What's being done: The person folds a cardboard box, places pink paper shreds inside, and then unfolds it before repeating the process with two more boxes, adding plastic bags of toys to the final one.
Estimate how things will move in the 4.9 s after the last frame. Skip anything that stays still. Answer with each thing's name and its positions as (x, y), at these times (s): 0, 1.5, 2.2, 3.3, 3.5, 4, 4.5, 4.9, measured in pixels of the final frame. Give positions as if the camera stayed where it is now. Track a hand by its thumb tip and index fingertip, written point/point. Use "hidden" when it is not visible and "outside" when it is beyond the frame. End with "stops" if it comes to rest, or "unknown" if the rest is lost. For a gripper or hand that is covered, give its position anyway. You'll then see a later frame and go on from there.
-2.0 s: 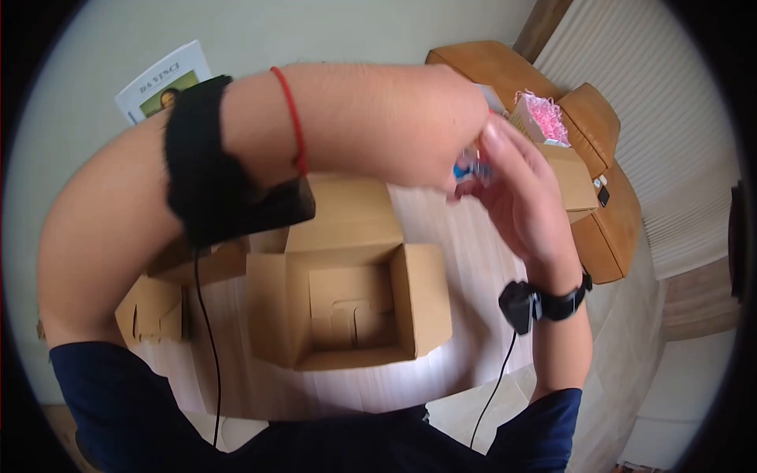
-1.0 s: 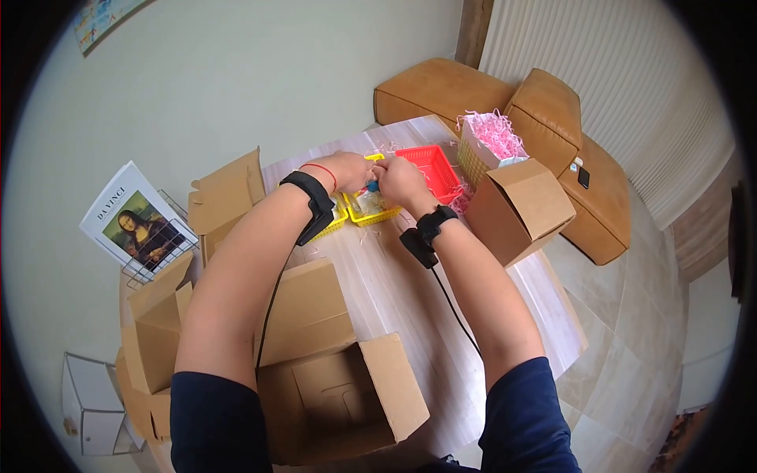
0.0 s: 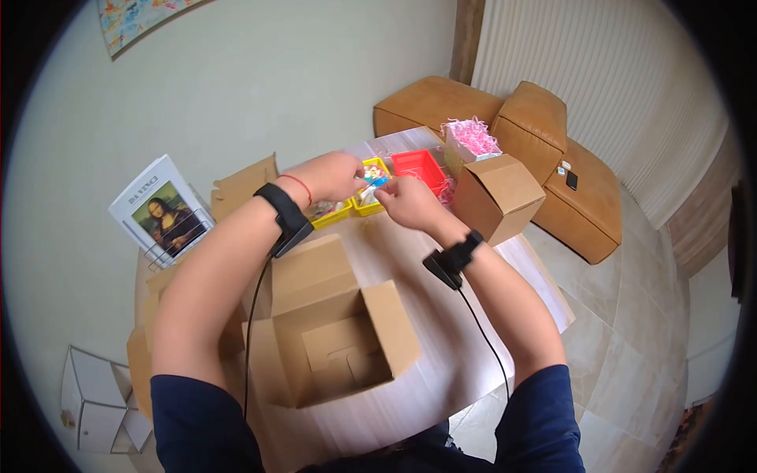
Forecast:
empty brown cardboard box: (331, 345) (297, 315) (264, 290) (260, 278) stops
brown cardboard box with lid: (497, 199) (497, 199) (497, 199) (497, 199) (495, 203) (498, 200) (483, 256) (375, 345)
left hand: (365, 186)/(359, 179) (274, 366)/(257, 348) (236, 347)/(206, 323) (281, 360)/(275, 339) (409, 310)/(409, 284) (511, 238)/(484, 205) (475, 292)/(454, 245) (356, 424)/(321, 370)
right hand: (378, 195)/(381, 196) (339, 318)/(342, 293) (304, 263)/(307, 247) (508, 191)/(518, 187) (530, 190)/(549, 182) (528, 203)/(544, 195) (514, 288)/(529, 268) (422, 405)/(436, 365)

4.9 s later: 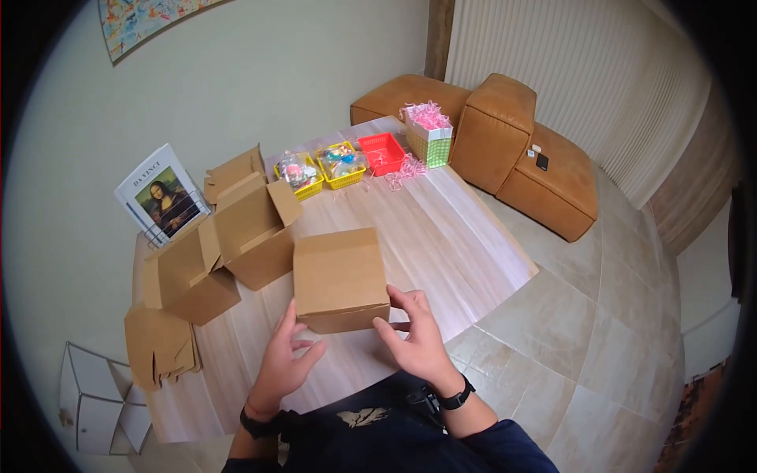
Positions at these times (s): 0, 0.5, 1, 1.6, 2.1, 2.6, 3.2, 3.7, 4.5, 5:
brown cardboard box with lid: (341, 281) (310, 316) (303, 318) (306, 308) (315, 303) (309, 306) (311, 311) (310, 310) (310, 316) (312, 316)
left hand: (323, 348)/(293, 300) (295, 384)/(271, 341) (273, 367)/(259, 328) (281, 306)/(257, 265) (296, 317)/(265, 267) (288, 318)/(260, 272) (272, 339)/(257, 304) (276, 335)/(268, 305) (273, 329)/(267, 300) (273, 330)/(268, 300)
right hand: (378, 321)/(388, 285) (356, 348)/(353, 324) (339, 353)/(328, 335) (330, 345)/(328, 333) (372, 313)/(367, 294) (361, 312)/(348, 298) stops

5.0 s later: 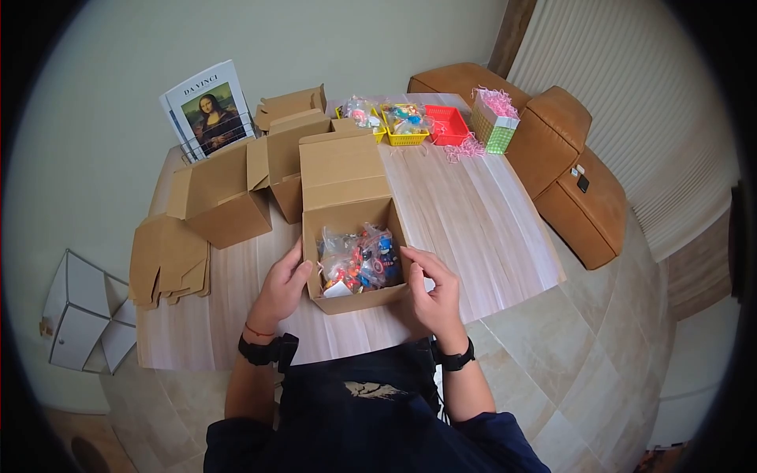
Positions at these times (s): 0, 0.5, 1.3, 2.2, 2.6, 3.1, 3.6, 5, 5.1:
bagged superhero toys: (358, 254) (358, 254) (358, 254) (358, 254) (363, 281) stops
left hand: (309, 264)/(310, 232) (307, 264)/(309, 232) (308, 263)/(309, 230) (349, 294)/(339, 260) (338, 293)/(340, 265) (336, 294)/(343, 269) (337, 293)/(340, 257) (343, 291)/(348, 277) (342, 284)/(338, 275)
right hand: (415, 265)/(404, 249) (414, 263)/(404, 248) (414, 265)/(404, 249) (385, 257)/(377, 241) (395, 269)/(382, 243) (389, 262)/(371, 248) (390, 265)/(382, 251) (393, 271)/(387, 254) (388, 276)/(388, 259)

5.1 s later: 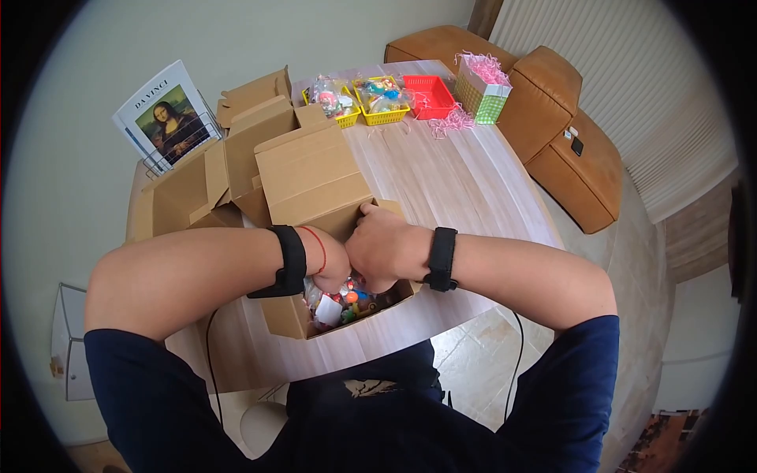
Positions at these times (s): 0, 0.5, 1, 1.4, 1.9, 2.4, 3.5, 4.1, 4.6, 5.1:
bagged superhero toys: (349, 292) (347, 292) (348, 295) (341, 297) (332, 292) (328, 285) (334, 298) (336, 268) (409, 108) (453, 75)
left hand: (327, 295)/(322, 283) (333, 311)/(335, 288) (334, 308)/(346, 279) (325, 294)/(315, 271) (303, 268)/(304, 259) (301, 252)/(304, 245) (304, 252)/(307, 238) (303, 232)/(301, 212) (377, 98)/(374, 75) (442, 55)/(441, 51)
right hand: (375, 287)/(374, 266) (374, 278)/(370, 272) (368, 268)/(366, 265) (368, 269)/(374, 263) (357, 260)/(363, 252) (344, 250)/(350, 243) (353, 258)/(357, 248) (358, 225)/(362, 217) (434, 77)/(434, 80) (469, 54)/(470, 56)

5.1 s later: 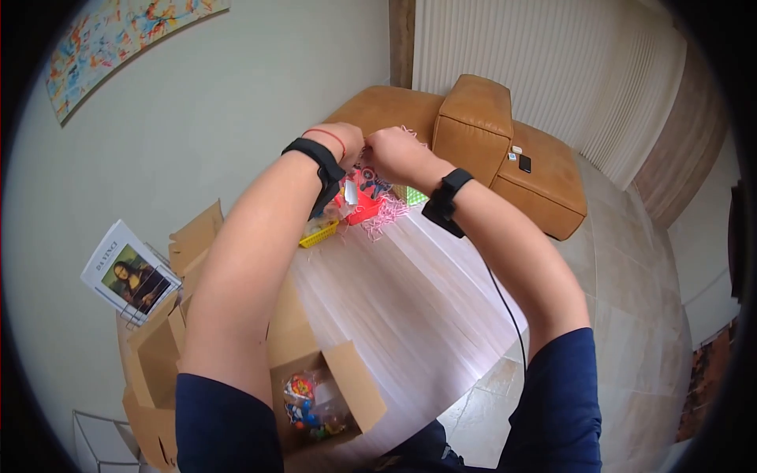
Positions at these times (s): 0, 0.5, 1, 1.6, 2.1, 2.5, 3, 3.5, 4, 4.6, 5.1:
bagged colorful toys: (310, 403) (310, 403) (310, 403) (310, 403) (310, 403) (310, 403) (312, 414) (308, 405) (306, 412) (307, 414) (320, 417)
left hand: (346, 165)/(345, 158) (345, 176)/(346, 168) (360, 175)/(348, 181) (346, 196)/(344, 195) (352, 185)/(348, 186) (339, 242)/(324, 255) (328, 420)/(322, 397) (329, 383)/(325, 371) (322, 409)/(331, 402) (301, 415)/(299, 407) (294, 429)/(295, 418)
right hand: (369, 157)/(373, 155) (359, 183)/(360, 179) (364, 190)/(370, 181) (369, 199)/(371, 192) (375, 203)/(371, 191) (348, 250)/(344, 233) (342, 401)/(341, 392) (346, 410)/(344, 397) stops

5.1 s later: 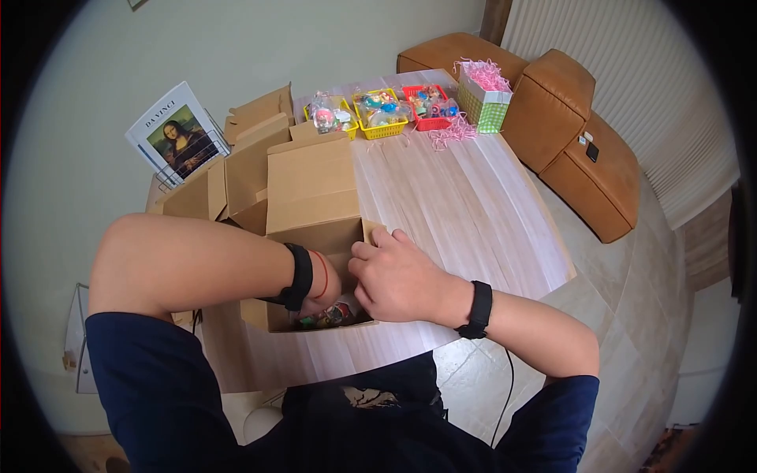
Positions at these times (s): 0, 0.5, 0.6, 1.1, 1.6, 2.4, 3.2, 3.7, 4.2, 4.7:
brown cardboard box with lid: (322, 279) (321, 280) (321, 280) (321, 278) (320, 277) (319, 280) (317, 281) (318, 281) (315, 282) (299, 277)
bagged colorful toys: (328, 313) (323, 304) (323, 305) (318, 316) (328, 316) (320, 313) (318, 312) (320, 315) (323, 304) (302, 266)
left hand: (299, 312)/(303, 303) (344, 300)/(352, 289) (341, 303)/(351, 294) (339, 308)/(344, 307) (309, 310)/(313, 306) (337, 325)/(343, 314) (338, 328)/(336, 318) (349, 322)/(345, 315) (336, 315)/(328, 304) (264, 278)/(291, 263)
right hand: (365, 286)/(366, 274) (362, 287)/(364, 277) (362, 287)/(365, 278) (363, 286)/(366, 279) (364, 285)/(366, 279) (362, 283)/(363, 279) (363, 287)/(363, 280) (362, 288)/(363, 281) (358, 276)/(358, 270) (338, 238)/(340, 239)

